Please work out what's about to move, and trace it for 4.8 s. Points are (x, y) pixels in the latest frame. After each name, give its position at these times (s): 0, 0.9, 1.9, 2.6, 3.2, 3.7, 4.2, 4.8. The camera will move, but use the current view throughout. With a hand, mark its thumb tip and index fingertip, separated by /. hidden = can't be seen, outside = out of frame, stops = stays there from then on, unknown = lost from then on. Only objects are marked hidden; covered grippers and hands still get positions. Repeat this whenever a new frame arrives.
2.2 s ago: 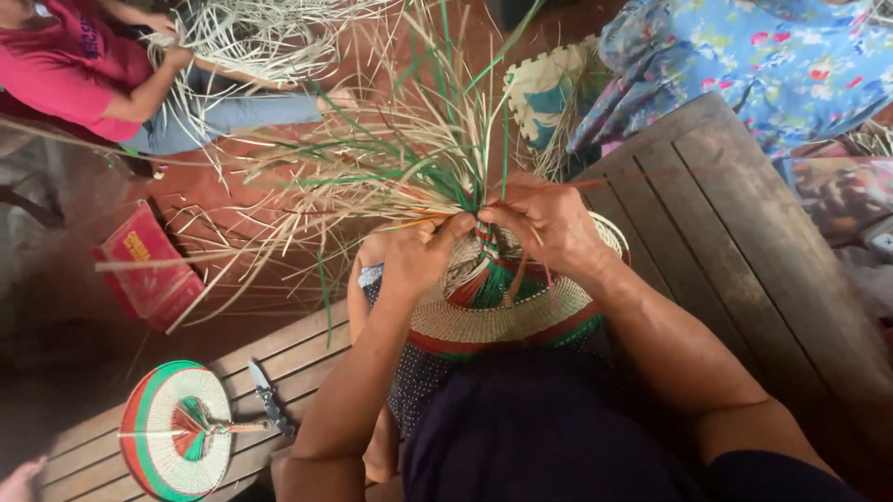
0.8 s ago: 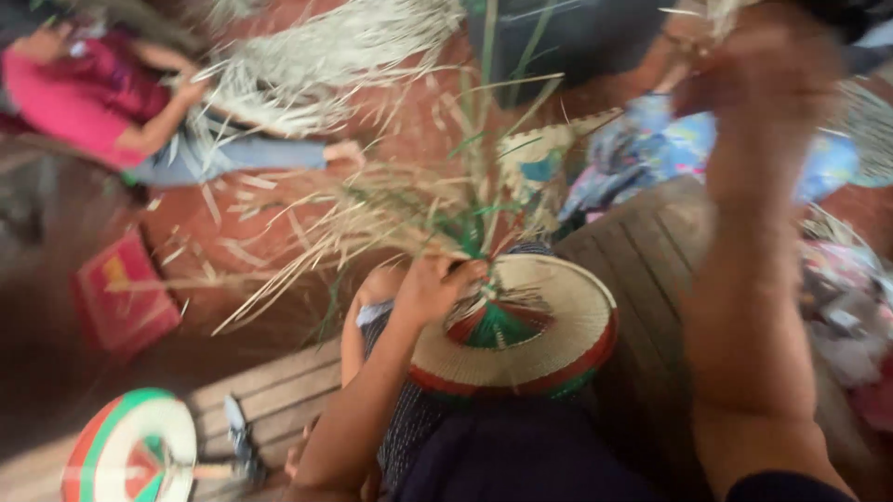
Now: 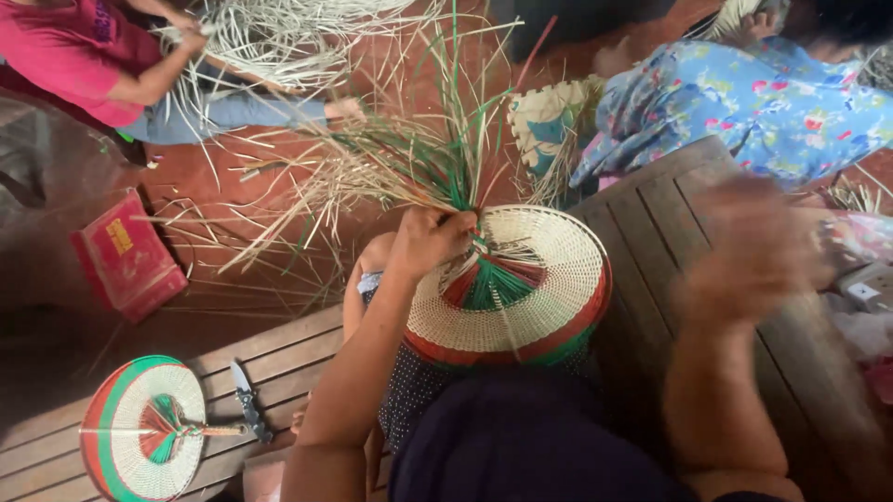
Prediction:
unfinished round woven fan with loose straw strands: (491, 272) (493, 277) (501, 284) (514, 198) (512, 187) (477, 300) (490, 291) (492, 298)
left hand: (471, 222)/(456, 235) (476, 224)/(465, 235) (486, 231)/(466, 244) (481, 170)/(471, 138) (432, 185)/(425, 198) (473, 253)/(435, 273) (473, 257)/(429, 287) (473, 265)/(453, 273)
right hand: (715, 207)/(691, 208) (516, 254)/(515, 238) (488, 235)/(520, 227) (511, 135)/(523, 139) (440, 209)/(402, 178) (486, 271)/(454, 250) (515, 247)/(493, 234) (477, 197)/(482, 198)

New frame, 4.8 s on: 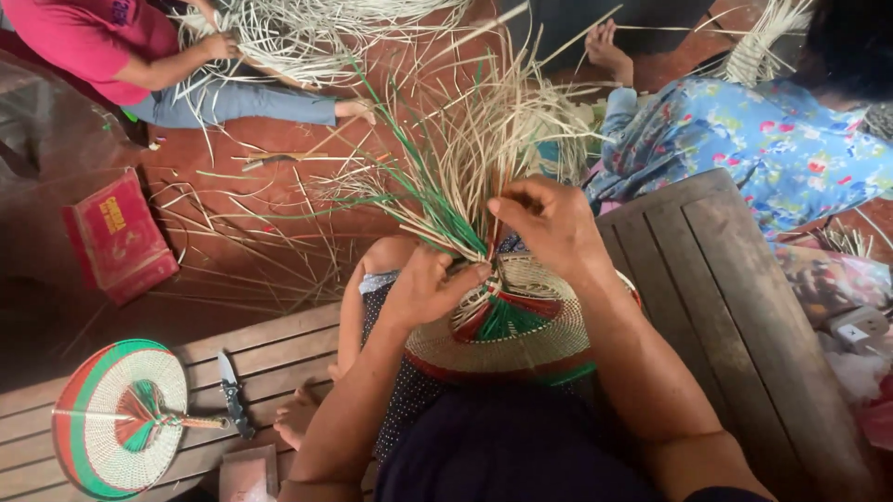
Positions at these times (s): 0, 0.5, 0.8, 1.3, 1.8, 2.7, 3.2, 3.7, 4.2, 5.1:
unfinished round woven fan with loose straw strands: (500, 307) (495, 293) (494, 289) (488, 285) (492, 295) (497, 293) (492, 302) (489, 315) (490, 312) (489, 284)
left hand: (483, 273)/(462, 279) (479, 260)/(457, 269) (465, 253)/(448, 256) (463, 240)/(426, 251) (469, 265)/(458, 270) (456, 277)/(446, 285) (469, 274)/(450, 289) (466, 319)/(448, 314) (456, 304)/(436, 282) (455, 256)/(428, 281)
right hand: (495, 205)/(499, 207) (537, 194)/(538, 189) (601, 152)/(604, 157) (555, 350)/(542, 349) (538, 281)/(521, 274) (488, 314)/(475, 306) (512, 288)/(501, 281) (494, 302)/(488, 296) (532, 313)/(523, 315) (611, 336)/(583, 328)

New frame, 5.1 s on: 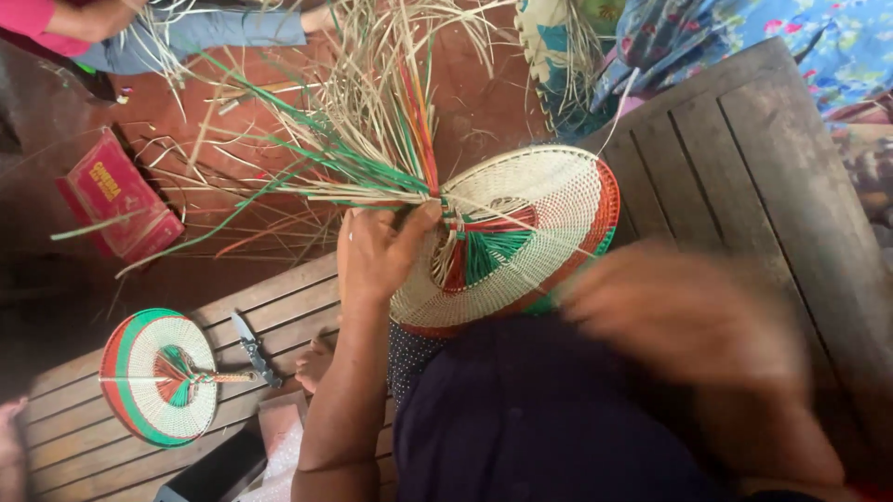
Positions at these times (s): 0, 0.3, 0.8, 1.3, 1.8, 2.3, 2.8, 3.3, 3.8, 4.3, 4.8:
unfinished round woven fan with loose straw strands: (479, 237) (480, 243) (489, 253) (498, 195) (479, 195) (507, 203) (525, 232) (497, 175) (482, 250) (498, 264) (501, 262)
left hand: (434, 209)/(409, 241) (441, 220)/(425, 222) (451, 227)/(429, 192) (468, 224)/(422, 202) (432, 246)/(438, 233) (480, 234)/(474, 236) (545, 274)/(554, 266) (470, 230)/(444, 208) (430, 218)/(430, 198) (464, 237)/(455, 242) (464, 228)/(464, 216)
right hand: (618, 307)/(585, 295) (519, 219)/(514, 201) (513, 236)/(506, 235) (508, 204)/(498, 204) (491, 205)/(485, 216) (490, 230)/(482, 227) (503, 203)/(487, 195) (541, 282)/(545, 285) (541, 278)/(524, 271) (488, 212)/(478, 202) (481, 226)/(479, 231)

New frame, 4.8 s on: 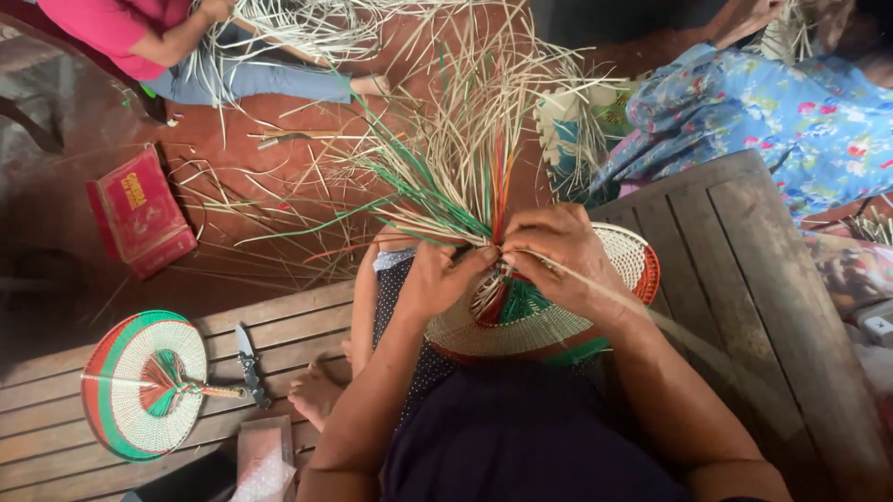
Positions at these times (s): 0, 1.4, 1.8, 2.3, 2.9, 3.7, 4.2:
left hand: (483, 260)/(485, 250) (486, 267)/(479, 236) (483, 261)/(484, 239) (481, 262)/(481, 251) (489, 258)/(482, 270) (486, 283)/(485, 255) (502, 277)/(500, 265)
right hand: (507, 251)/(504, 255) (549, 172)/(548, 183) (578, 158)/(575, 153) (535, 235)/(521, 229) (637, 276)/(592, 297) (518, 277)/(509, 277) (519, 263)/(512, 268)

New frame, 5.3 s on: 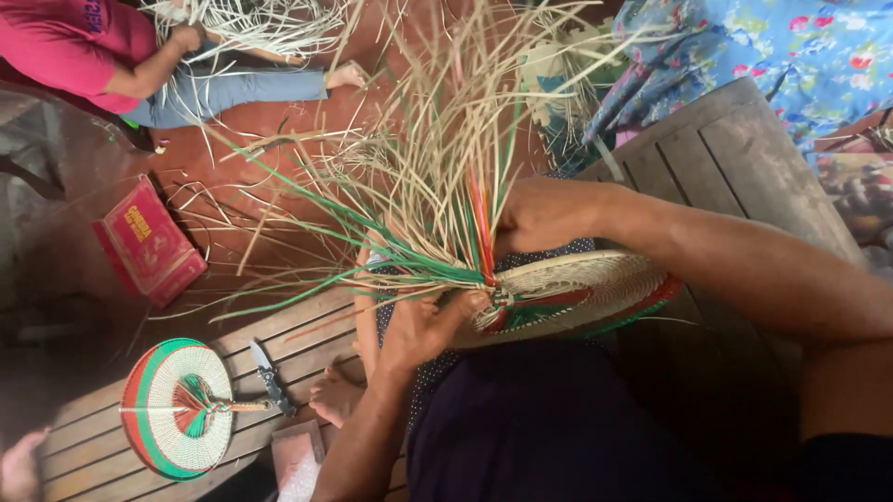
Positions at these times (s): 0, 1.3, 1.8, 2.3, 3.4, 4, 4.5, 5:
unfinished round woven fan with loose straw strands: (523, 293) (497, 275) (497, 274) (500, 274) (485, 279) (484, 273) stops
left hand: (485, 295)/(478, 271) (463, 246)/(463, 229) (467, 253)/(465, 228) (462, 238)/(458, 215) (452, 235)/(452, 220) (461, 234)/(432, 208) (451, 241)/(420, 216) (439, 241)/(425, 225)
right hand: (488, 248)/(503, 250) (458, 230)/(462, 236) (453, 240)/(441, 246) (430, 215)/(408, 212) (461, 225)/(464, 230) (521, 229)/(512, 227) (445, 272)/(414, 249) (416, 264)/(424, 260)

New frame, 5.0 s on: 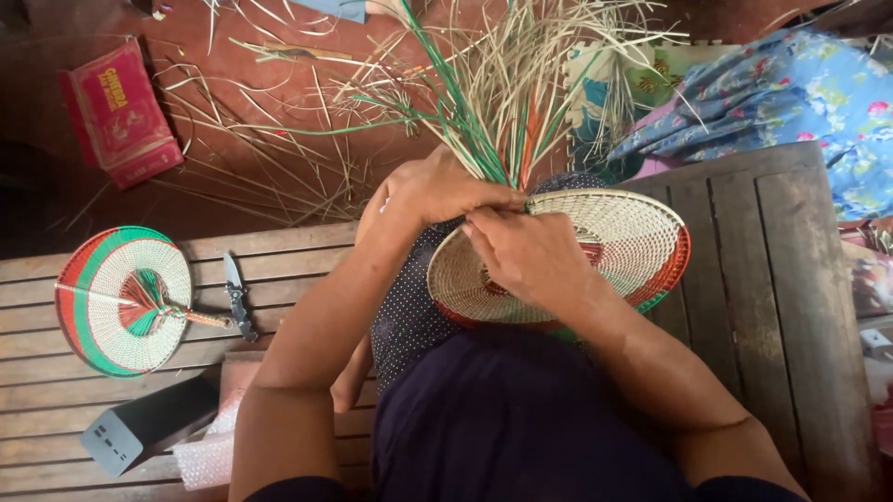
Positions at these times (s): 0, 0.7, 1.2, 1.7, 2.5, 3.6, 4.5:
unfinished round woven fan with loose straw strands: (544, 251) (541, 254) (544, 260) (546, 264) (557, 262) (567, 259) (564, 259)
left hand: (511, 207)/(487, 186) (539, 204)/(512, 170) (529, 219)/(512, 204) (514, 215)/(489, 207) (560, 168)/(534, 177) (545, 101)/(538, 153) (539, 223)/(523, 227)
right hand: (474, 224)/(478, 222) (543, 219)/(531, 227) (543, 222)/(532, 210) (546, 228)/(526, 210) (561, 214)/(537, 213) (560, 199)/(583, 225) (561, 205)/(548, 200)

